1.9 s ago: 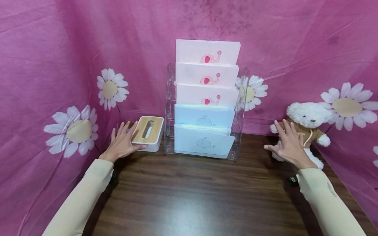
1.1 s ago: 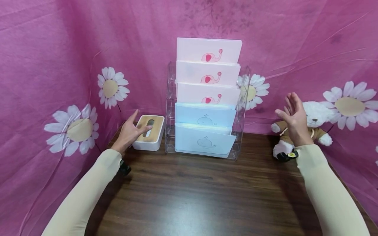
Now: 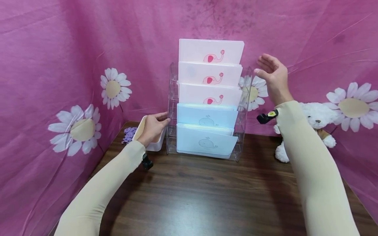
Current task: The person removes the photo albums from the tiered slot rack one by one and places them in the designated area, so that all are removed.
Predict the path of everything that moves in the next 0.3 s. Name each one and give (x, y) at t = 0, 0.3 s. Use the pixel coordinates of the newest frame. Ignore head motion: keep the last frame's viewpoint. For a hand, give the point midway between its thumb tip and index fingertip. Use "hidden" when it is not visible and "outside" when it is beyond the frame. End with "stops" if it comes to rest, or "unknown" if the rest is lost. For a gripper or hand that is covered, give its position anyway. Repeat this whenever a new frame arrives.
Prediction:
right hand: (263, 60) (254, 52)

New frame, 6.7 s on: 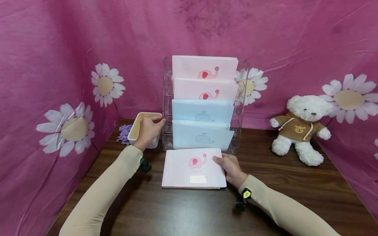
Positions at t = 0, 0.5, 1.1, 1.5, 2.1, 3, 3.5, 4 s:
right hand: (219, 158) (217, 161) (223, 158) (230, 151) (257, 117) (276, 66) (255, 53) (241, 48)

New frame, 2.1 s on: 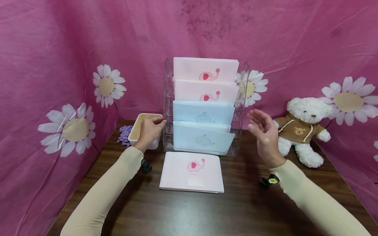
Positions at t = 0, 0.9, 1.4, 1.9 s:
right hand: (257, 118) (276, 68) (255, 55) (241, 50)

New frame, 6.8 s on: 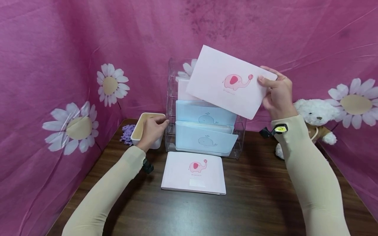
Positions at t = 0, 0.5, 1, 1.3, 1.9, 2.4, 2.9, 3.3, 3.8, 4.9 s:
pink elephant photo album: hidden (232, 112) (234, 135) (235, 147) (237, 162) (240, 168) (239, 173) (239, 175) (244, 176) (245, 176)

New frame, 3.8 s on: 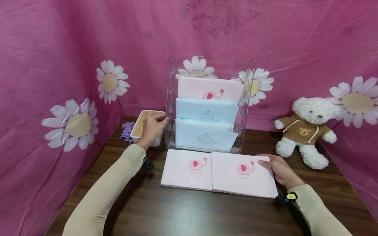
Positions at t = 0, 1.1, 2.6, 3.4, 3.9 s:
right hand: (261, 161) (267, 156) (273, 82) (243, 72) (233, 77)

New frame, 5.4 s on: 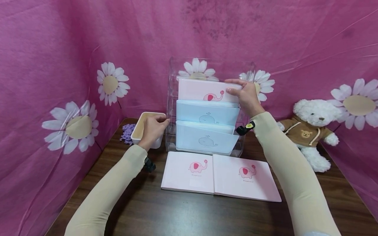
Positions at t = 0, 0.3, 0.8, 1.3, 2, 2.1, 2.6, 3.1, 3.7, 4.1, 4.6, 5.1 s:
pink elephant photo album: (210, 92) (210, 92) (210, 91) (213, 90) (219, 86) (221, 83) (229, 78) (243, 74) (263, 84) (275, 100) (283, 125) (292, 140)
right hand: (231, 84) (231, 83) (231, 81) (235, 77) (244, 70) (246, 68) (259, 63) (280, 62) (305, 75) (317, 91) (324, 115) (331, 130)

